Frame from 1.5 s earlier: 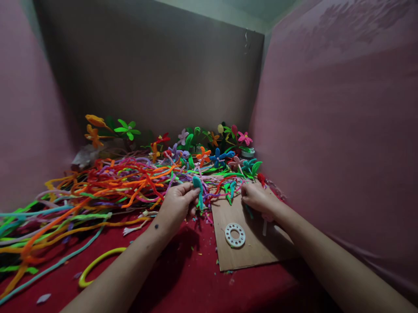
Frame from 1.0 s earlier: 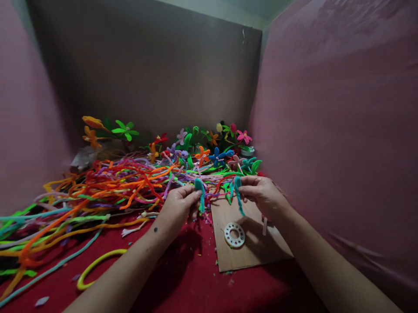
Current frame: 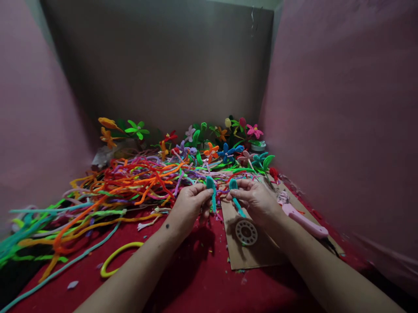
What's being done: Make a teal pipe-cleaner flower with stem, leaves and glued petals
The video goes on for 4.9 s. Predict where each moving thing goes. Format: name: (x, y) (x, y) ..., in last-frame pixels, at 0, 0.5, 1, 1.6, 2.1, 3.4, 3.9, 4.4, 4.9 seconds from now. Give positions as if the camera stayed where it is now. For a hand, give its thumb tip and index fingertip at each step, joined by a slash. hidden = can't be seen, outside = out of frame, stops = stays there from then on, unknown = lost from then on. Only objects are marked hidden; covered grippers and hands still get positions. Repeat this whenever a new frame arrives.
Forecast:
teal pipe-cleaner petal: (210, 186) (212, 188) (214, 190) stops
teal pipe-cleaner petal: (233, 188) (231, 188) (227, 190) (224, 191) stops
left hand: (216, 191)/(212, 199) (216, 193)/(212, 203) (219, 196)/(214, 208) (218, 198)/(214, 210) (216, 199)/(212, 209) (218, 200)/(216, 210) (218, 199)/(218, 208) stops
right hand: (228, 191)/(230, 188) (228, 189)/(226, 188) (222, 194)/(220, 192) (224, 194)/(223, 190) (223, 195)/(223, 194) (224, 197)/(222, 194) (224, 196)/(217, 194) (220, 199)/(215, 201) (218, 200)/(215, 206)

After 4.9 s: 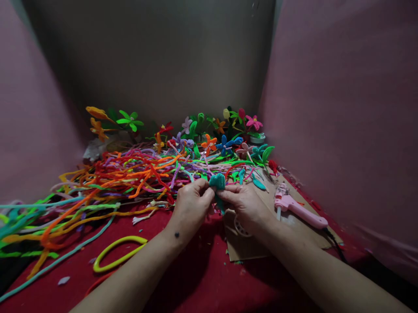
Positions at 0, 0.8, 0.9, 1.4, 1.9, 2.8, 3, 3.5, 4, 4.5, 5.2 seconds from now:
teal pipe-cleaner petal: (215, 182) (216, 186) (216, 186) (217, 187) (221, 184) (220, 180) (222, 183) (227, 186) (224, 183) (219, 183) (219, 188)
teal pipe-cleaner petal: (220, 182) (220, 187) (220, 188) (221, 188) (224, 185) (224, 182) (225, 185) (230, 188) (226, 185) (222, 184) (222, 189)
left hand: (215, 190)/(215, 197) (214, 187)/(216, 181) (213, 187)/(216, 184) (214, 187)/(216, 186) (214, 188)/(219, 187) (209, 193)/(221, 188) (211, 194)/(221, 186) (214, 199)/(229, 187) (213, 193)/(223, 189) (213, 184)/(210, 190) (215, 189)/(212, 195)
right hand: (216, 191)/(213, 198) (221, 195)/(224, 205) (222, 196)/(226, 206) (221, 197)/(222, 201) (222, 189)/(220, 191) (230, 180)/(221, 183) (234, 181)/(223, 182) (239, 184)/(229, 180) (233, 185)/(224, 187) (228, 190)/(222, 177) (228, 190)/(228, 189)

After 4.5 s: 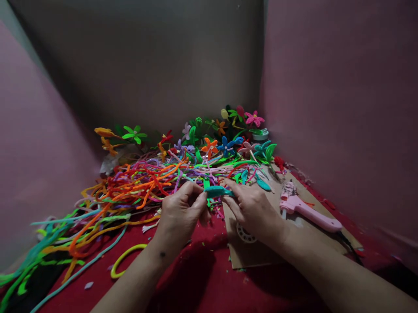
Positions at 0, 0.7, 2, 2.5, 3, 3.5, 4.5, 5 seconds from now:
teal pipe-cleaner petal: (216, 191) (215, 198) (218, 187) (215, 192) (214, 192) (211, 194) (198, 237) (213, 197)
teal pipe-cleaner petal: (218, 192) (218, 199) (222, 188) (218, 192) (217, 193) (214, 195) (200, 238) (216, 198)
left hand: (209, 194)/(206, 200) (211, 199)/(208, 205) (219, 197)/(218, 197) (218, 200)/(219, 206) (225, 200)/(225, 206) (219, 199)/(217, 204) (205, 189)/(203, 200) (209, 191)/(203, 205)
right hand: (225, 197)/(220, 183) (226, 197)/(226, 197) (229, 194)/(232, 190) (224, 195)/(229, 196) (225, 194)/(228, 194) (224, 195)/(228, 189) (212, 227)/(203, 199) (224, 198)/(222, 186)

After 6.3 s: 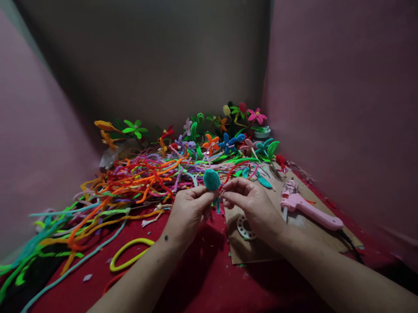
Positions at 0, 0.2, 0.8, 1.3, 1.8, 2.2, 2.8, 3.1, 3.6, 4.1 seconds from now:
teal pipe-cleaner petal: (210, 180) (221, 192) (224, 213) (215, 218) stops
teal pipe-cleaner petal: (213, 181) (224, 193) (227, 214) (217, 218) stops
teal pipe-cleaner petal: (246, 173) (246, 173) (246, 173) (244, 169) (216, 192) (225, 211) (222, 197) (215, 195) (202, 183) (186, 176)
pink hot glue gun: (304, 205) (304, 205) (304, 205) (304, 205) (304, 205) (304, 205) (295, 201) (298, 203) (277, 164) (244, 174)
left hand: (221, 194)/(219, 203) (226, 206)/(216, 217) (222, 210)/(213, 224) (217, 195)/(217, 204) (224, 196)/(225, 206) (233, 208)/(230, 220) (229, 201)/(226, 212) (225, 197)/(223, 206) (213, 187)/(207, 191) (200, 179)/(193, 188)
right hand: (222, 195)/(223, 191) (232, 183)/(232, 178) (260, 169)/(255, 170) (253, 176)/(248, 171) (230, 214)/(224, 213) (231, 194)/(228, 189) (305, 205)/(297, 185) (306, 207)/(298, 191) (278, 173)/(267, 163) (238, 182)/(237, 189)

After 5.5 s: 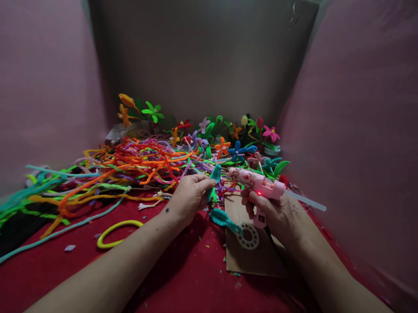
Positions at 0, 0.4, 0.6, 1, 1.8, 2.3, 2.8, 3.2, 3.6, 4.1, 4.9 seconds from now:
right hand: (249, 192)/(242, 193) (247, 193)/(240, 187) (248, 194)/(244, 198) (247, 195)/(248, 206) (246, 195)/(250, 208) (247, 196)/(248, 206) (247, 197)/(248, 211) (246, 196)/(249, 209) (247, 195)/(249, 209) (246, 198)/(248, 210) (249, 198)/(252, 211)

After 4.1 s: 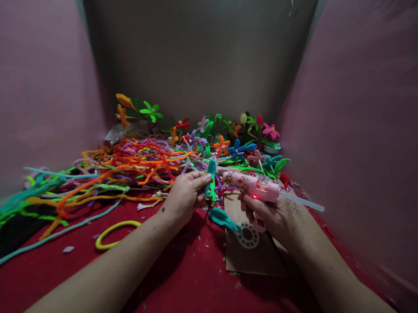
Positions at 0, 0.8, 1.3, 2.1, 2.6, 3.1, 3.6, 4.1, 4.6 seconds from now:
right hand: (245, 197)/(248, 209) (248, 197)/(250, 211) (247, 195)/(251, 211) (247, 198)/(242, 209) (248, 195)/(252, 211) (249, 197)/(246, 207) (250, 200)/(244, 211) (249, 197)/(242, 207) (248, 197)/(239, 203)

